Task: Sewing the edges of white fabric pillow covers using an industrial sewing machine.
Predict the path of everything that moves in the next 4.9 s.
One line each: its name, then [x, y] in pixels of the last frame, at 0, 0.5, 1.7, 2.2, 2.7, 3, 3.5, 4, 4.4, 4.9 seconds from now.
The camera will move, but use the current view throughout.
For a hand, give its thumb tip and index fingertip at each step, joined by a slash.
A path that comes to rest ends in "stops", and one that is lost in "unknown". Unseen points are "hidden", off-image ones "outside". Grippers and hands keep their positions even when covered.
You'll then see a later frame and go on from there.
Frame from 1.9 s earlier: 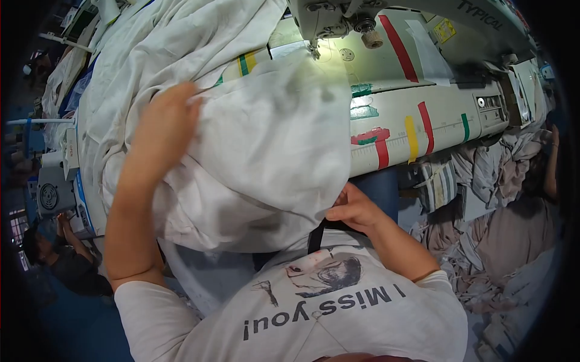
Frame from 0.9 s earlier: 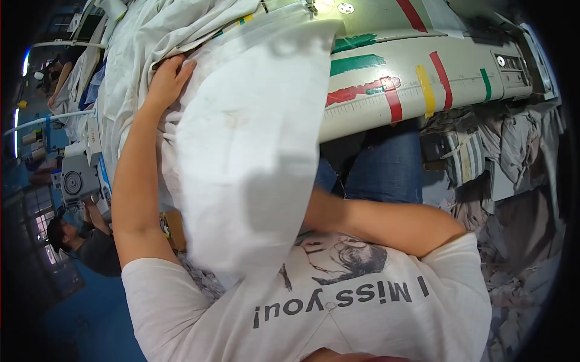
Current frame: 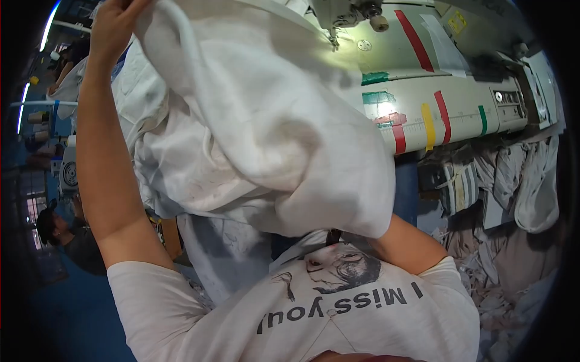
large white fabric cover: [258, 122] [211, 140] [247, 100] [233, 107] [262, 143] [290, 138] [282, 128] [249, 124] [193, 125] [204, 118]
left hand: outside [96, 96]/[98, 91] [136, 93]/[140, 98] [94, 98]/[106, 97] [114, 148]/[100, 137] [225, 74]/[208, 81] [245, 132]/[235, 101] [187, 103]/[182, 90] [106, 112]/[110, 78] [137, 83]/[183, 66]
right hand: [291, 161]/[281, 145] [242, 172]/[250, 133] [402, 194]/[432, 141] [407, 177]/[421, 148] [411, 176]/[398, 152] [397, 230]/[393, 192] [348, 188]/[337, 167] [265, 244]/[256, 231] [252, 232]/[250, 212] [251, 69]/[247, 79]

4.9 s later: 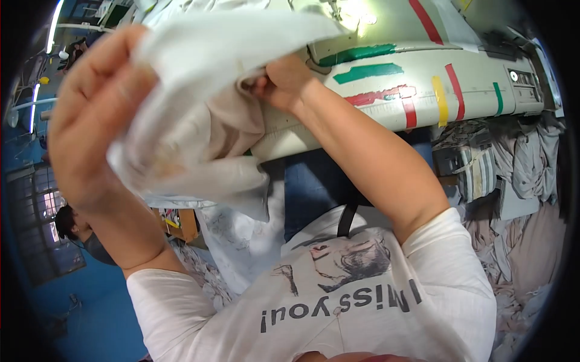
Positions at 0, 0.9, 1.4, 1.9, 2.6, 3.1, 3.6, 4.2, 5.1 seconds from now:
large white fabric cover: [199, 100] [286, 128] [287, 97] [303, 130] [285, 98] [296, 113] [295, 112] [292, 116] [307, 106]
left hand: [125, 71]/[168, 53] [163, 87]/[161, 79] [199, 42]/[208, 45] [307, 47]/[309, 26] [322, 61]/[317, 28] [332, 72]/[331, 32] [331, 81]/[339, 37] [329, 73]/[326, 32] [310, 91]/[313, 45]
right hand: [248, 52]/[245, 62] [380, 186]/[365, 174] [374, 172]/[357, 156] [375, 227]/[367, 216] [379, 226]/[377, 225] [371, 197]/[368, 193] [372, 210]/[366, 202] [373, 223]/[370, 211] [410, 72]/[406, 63]

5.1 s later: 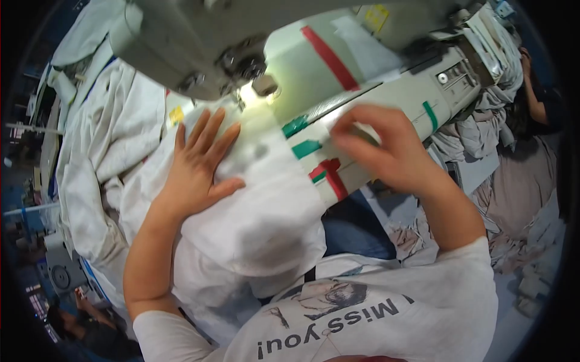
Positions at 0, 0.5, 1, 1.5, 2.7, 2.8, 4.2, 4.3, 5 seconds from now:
large white fabric cover: [245, 208] [227, 214] [230, 221] [150, 210] [150, 210] [150, 210] [217, 190] stops
narrow white ribbon strip: hidden hidden hidden [285, 109] [264, 173] [264, 167] [282, 94] stops
left hand: [244, 182]/[236, 128] [247, 183]/[243, 127] [244, 183]/[238, 135] [314, 209]/[335, 150] [223, 203]/[224, 209] [218, 197]/[218, 202] [239, 125]/[229, 132] [239, 124]/[229, 132] [230, 133]/[232, 123]
right hand: [344, 143]/[339, 132] [320, 6]/[319, 2] [333, 40]/[336, 33] [355, 164]/[346, 159] [360, 50]/[360, 43] [360, 50]/[361, 42] [355, 95]/[335, 81] [359, 85]/[342, 75] [366, 93]/[350, 81]

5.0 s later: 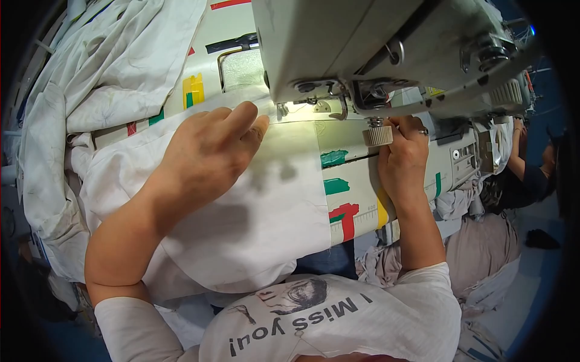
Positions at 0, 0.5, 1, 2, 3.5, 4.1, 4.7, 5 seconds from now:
large white fabric cover: [231, 213] [225, 229] [220, 230] [221, 215] [219, 237] [232, 284] [195, 328] [196, 328]
narrow white ribbon strip: [317, 116] [318, 112] [314, 111] [315, 96] hidden hidden hidden hidden
left hand: [249, 136]/[254, 124] [255, 149]/[261, 128] [262, 158]/[277, 122] [263, 159]/[288, 122] [175, 252]/[150, 221] [122, 197]/[109, 170] [123, 293]/[95, 252] outside/[212, 354]
right hand: [391, 140]/[384, 125] [395, 135]/[379, 113] [390, 131]/[378, 108] [354, 100]/[355, 90] [304, 246]/[310, 216] outside/[301, 361] outside [247, 329]/[246, 321]

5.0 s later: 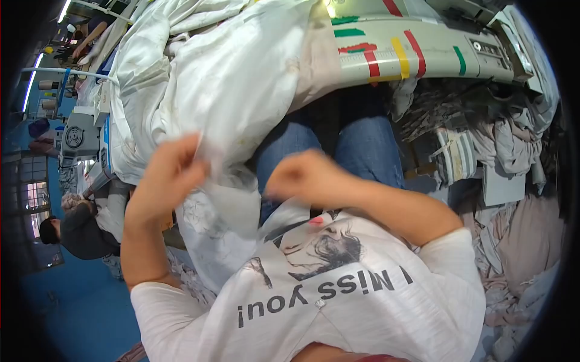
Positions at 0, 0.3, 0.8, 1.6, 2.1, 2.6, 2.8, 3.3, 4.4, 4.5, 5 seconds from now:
large white fabric cover: [227, 95] [233, 91] [230, 90] [246, 84] [255, 80] [246, 97] [251, 88] [268, 83] [275, 85] [278, 86] [283, 79]
left hand: [214, 180]/[227, 166] [181, 91]/[162, 79] [57, 130]/[60, 129] [145, 66]/[146, 72] [140, 33]/[136, 38] [155, 36]/[153, 31] [197, 24]/[195, 15] [254, 30]/[255, 22] [258, 61]/[257, 48] stops
right hand: [279, 184]/[282, 181] [310, 114]/[300, 94] [302, 159]/[274, 134] [321, 142]/[295, 111] [338, 207]/[329, 195] [345, 143]/[351, 129] [306, 139]/[310, 131] [305, 137]/[310, 134] [340, 142]/[356, 124] [334, 133]/[346, 117] [340, 162]/[336, 164]

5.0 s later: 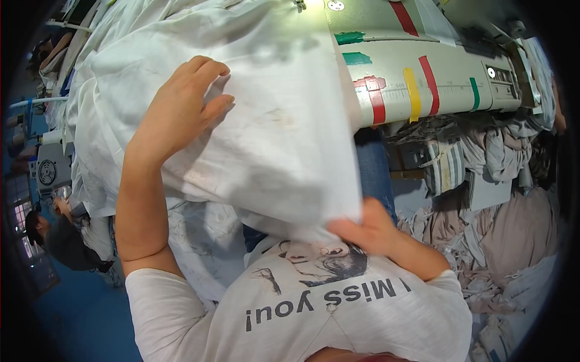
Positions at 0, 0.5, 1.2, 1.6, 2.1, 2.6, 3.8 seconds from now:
large white fabric cover: [258, 127] [263, 115] [254, 124] [250, 122] [254, 131] [271, 116] [222, 125]
left hand: [227, 99]/[222, 76] [231, 110]/[228, 88] [204, 45]/[199, 34] [186, 15]/[182, 17] [240, 56]/[228, 24] outside [183, 98]/[179, 72]
right hand: [330, 223]/[325, 221] [343, 167]/[346, 125] [357, 238]/[342, 218] [345, 240]/[336, 226] [343, 241]/[335, 210] [343, 230]/[336, 226] [272, 199]/[258, 180]

